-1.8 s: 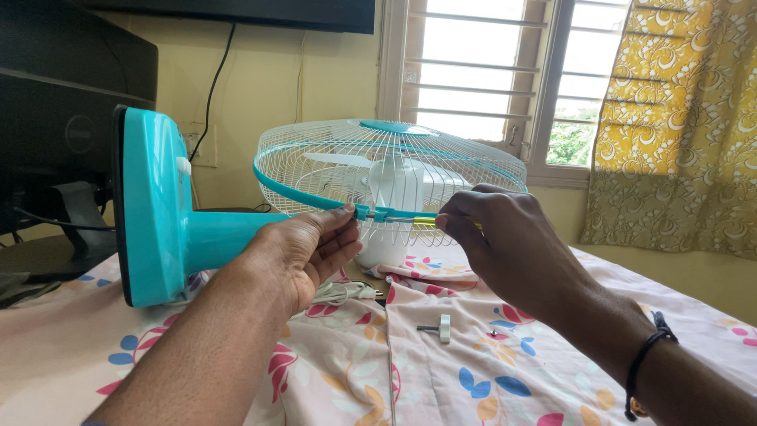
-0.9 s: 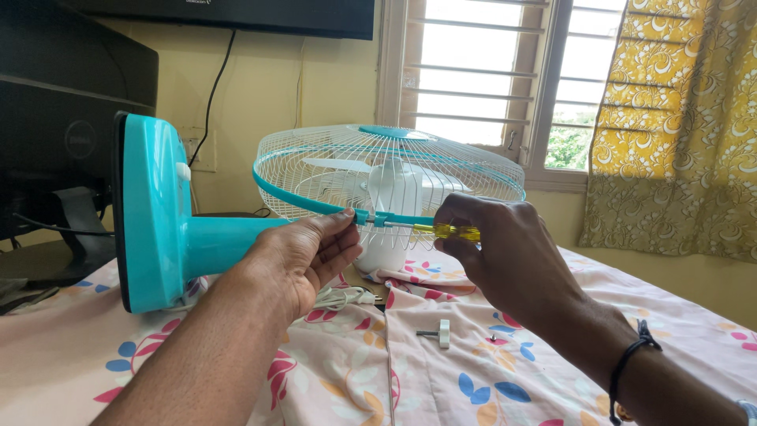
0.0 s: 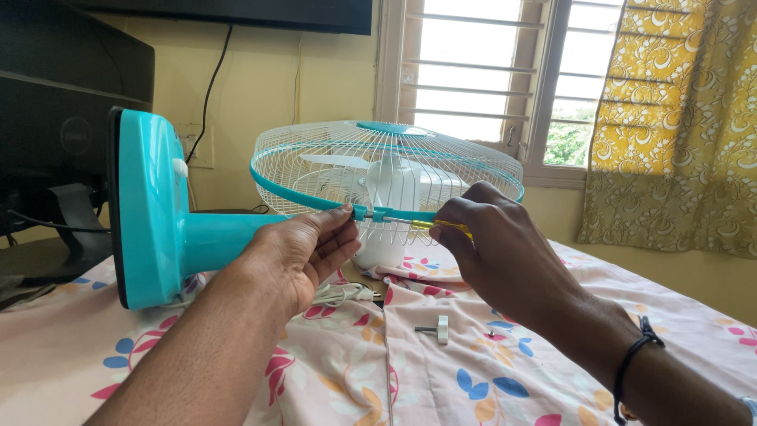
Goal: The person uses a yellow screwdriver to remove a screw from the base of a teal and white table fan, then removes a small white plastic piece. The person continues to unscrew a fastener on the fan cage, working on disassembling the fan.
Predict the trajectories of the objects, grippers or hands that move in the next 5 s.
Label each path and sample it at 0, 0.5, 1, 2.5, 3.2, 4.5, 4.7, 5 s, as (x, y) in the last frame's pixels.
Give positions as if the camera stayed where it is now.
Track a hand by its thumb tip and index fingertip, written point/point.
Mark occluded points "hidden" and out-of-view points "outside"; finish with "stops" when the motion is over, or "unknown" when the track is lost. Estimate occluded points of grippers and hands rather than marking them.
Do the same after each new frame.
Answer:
yellow screwdriver: (435, 226) (435, 228) (466, 207) (397, 229) (401, 227) (412, 220) stops
left hand: (345, 211)/(345, 217) (346, 210)/(346, 216) (346, 208)/(346, 213) (342, 208)/(342, 213) (344, 203)/(347, 202) (365, 214)/(363, 202) stops
right hand: (435, 232)/(436, 226) (425, 242)/(439, 220) (434, 219)/(453, 199) (379, 228)/(392, 205) (377, 224)/(395, 207) (381, 218)/(395, 206) stops

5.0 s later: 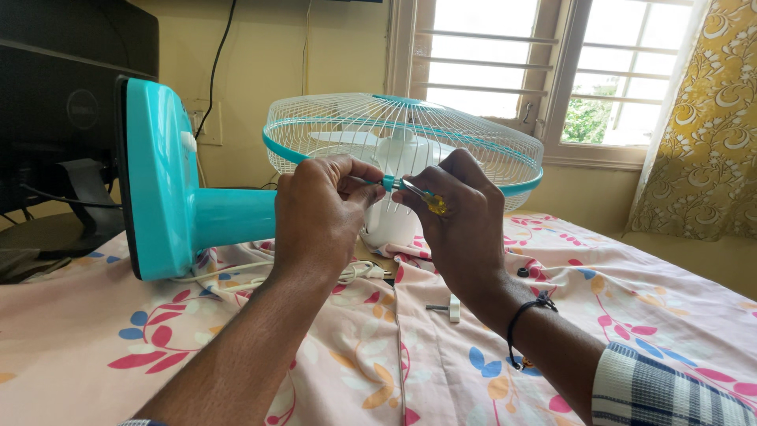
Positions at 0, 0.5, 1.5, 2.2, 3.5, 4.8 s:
yellow screwdriver: (428, 199) (429, 201) (415, 208) (417, 210) (417, 213) (427, 217)
left hand: (381, 189)/(378, 180) (379, 180)/(375, 186) (379, 183)/(382, 195) (380, 184)/(368, 184) (375, 184)/(382, 189) (310, 324)/(312, 311)
right hand: (396, 196)/(411, 183) (395, 196)/(410, 182) (413, 203)/(389, 172) (408, 199)/(390, 172) (410, 205)/(391, 177) (408, 204)/(399, 183)

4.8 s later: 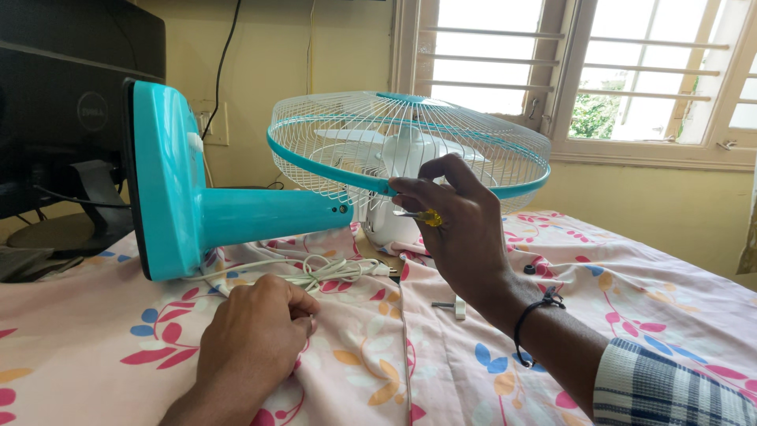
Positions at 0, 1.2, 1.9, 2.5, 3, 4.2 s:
yellow screwdriver: (425, 217) (436, 215) (437, 221) (459, 216) (454, 215) (450, 211)
left hand: (308, 328)/(310, 314) (384, 187)/(389, 196) (370, 187)/(375, 198) (374, 167)/(375, 186) (368, 164)/(374, 183) (366, 178)/(377, 188)
right hand: (406, 204)/(396, 182) (410, 208)/(412, 187) (401, 213)/(411, 188) (419, 196)/(436, 211) (420, 205)/(420, 196) (412, 210)/(421, 205)

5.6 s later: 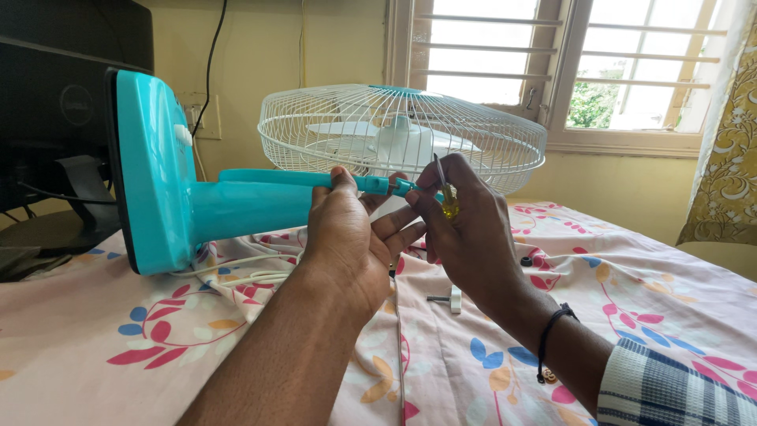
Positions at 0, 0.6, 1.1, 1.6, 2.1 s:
teal fan cage rim ring: (381, 186) (384, 181) (368, 193) (362, 196) (349, 199)
left hand: (335, 169)/(363, 179) (367, 168)/(373, 173) (344, 171)/(361, 180) (381, 177)/(365, 188) (396, 186)/(359, 193)

